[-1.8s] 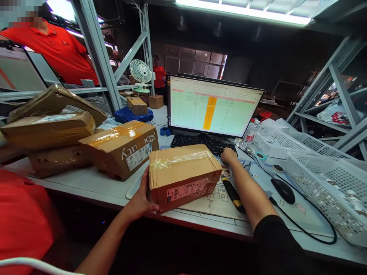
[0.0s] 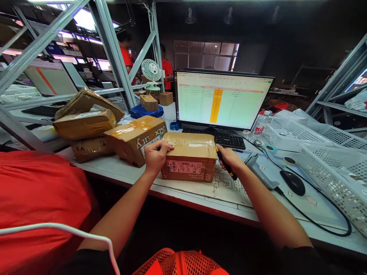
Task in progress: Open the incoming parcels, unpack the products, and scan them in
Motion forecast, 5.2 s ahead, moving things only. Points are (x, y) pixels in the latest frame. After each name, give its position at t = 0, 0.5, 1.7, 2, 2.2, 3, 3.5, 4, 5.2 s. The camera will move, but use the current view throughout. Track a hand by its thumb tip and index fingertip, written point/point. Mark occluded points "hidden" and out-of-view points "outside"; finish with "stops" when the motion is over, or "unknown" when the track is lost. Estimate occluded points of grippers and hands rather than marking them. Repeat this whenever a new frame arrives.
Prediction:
brown taped cardboard box with pink print: (189, 157) (191, 164) (193, 165) (200, 162) (203, 166) (202, 163) (203, 165) (200, 164) (204, 161)
black and yellow utility knife: (227, 165) (227, 186) (221, 163) (223, 140) (248, 163) (243, 194) (215, 139) (218, 145) (248, 185)
left hand: (167, 141)/(172, 148) (166, 142)/(171, 150) (186, 164)/(182, 148) (210, 207)/(212, 173) (192, 167)/(196, 137) (198, 164)/(191, 141) (205, 168)/(198, 156) (205, 168)/(200, 157) (204, 151)/(194, 154)
right hand: (216, 145)/(218, 157) (222, 159)/(219, 174) (212, 144)/(214, 153) (216, 138)/(218, 141) (236, 151)/(239, 157) (228, 181)/(233, 185) (200, 138)/(201, 138) (197, 144)/(202, 148) (230, 138)/(229, 139)

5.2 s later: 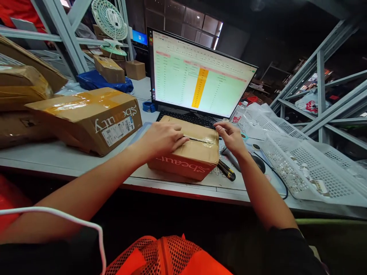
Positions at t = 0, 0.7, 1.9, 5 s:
left hand: (188, 138)/(176, 142) (184, 137)/(184, 134) (185, 124)/(177, 136) unknown
right hand: (216, 126)/(213, 126) (199, 137)/(200, 129) (212, 132)/(203, 138) unknown

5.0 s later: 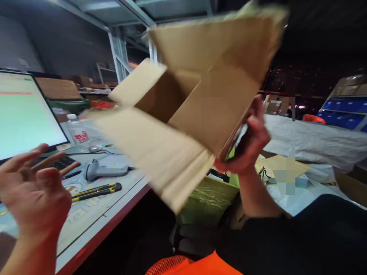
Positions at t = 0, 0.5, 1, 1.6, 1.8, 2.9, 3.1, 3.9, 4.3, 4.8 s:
brown taped cardboard box with pink print: (192, 111) (302, 92) hidden hidden hidden hidden hidden hidden hidden hidden
right hand: (204, 168)/(244, 119) (217, 97)/(216, 98) (127, 151)/(127, 149) (133, 163)/(131, 158) (132, 164)/(131, 160) (133, 161)/(133, 157) stops

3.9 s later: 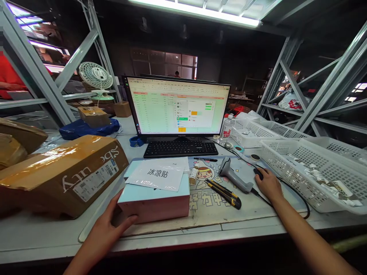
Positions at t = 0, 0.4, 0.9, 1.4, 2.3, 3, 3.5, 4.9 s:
black computer mouse: (259, 173) (259, 174) (258, 175) (257, 175) hidden (260, 181) stops
light blue product box: (155, 199) (155, 198) (159, 197) (163, 198) (158, 199) (162, 198) (160, 199) (152, 206)
white sachet with Chinese text: (157, 176) (157, 176) (157, 176) (157, 176) (157, 176) (188, 161) (180, 156) (191, 172)
left hand: (133, 209)/(123, 190) (134, 209)/(123, 189) (135, 210)/(127, 188) (135, 212)/(128, 187) (130, 210)/(124, 167) (153, 204)/(150, 164) (151, 208)/(146, 164) (141, 225)/(137, 215)
right hand: (258, 174)/(258, 169) (258, 174)/(258, 169) (256, 174)/(255, 169) (254, 174)/(255, 170) (233, 162)/(232, 154) (192, 162)/(194, 156) (185, 152)/(187, 146) (234, 182)/(237, 172)

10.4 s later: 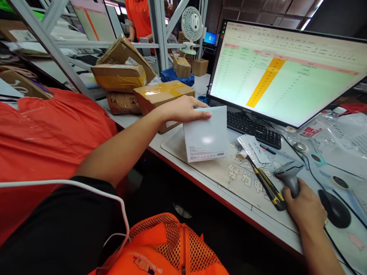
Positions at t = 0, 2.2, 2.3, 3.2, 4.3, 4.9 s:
grey barcode scanner: (290, 178) (301, 184) stops
black computer mouse: (335, 209) (335, 209) (335, 209) (328, 200) (331, 201) (328, 201)
right hand: (288, 185)/(299, 180) outside outside (324, 197)/(326, 191) stops

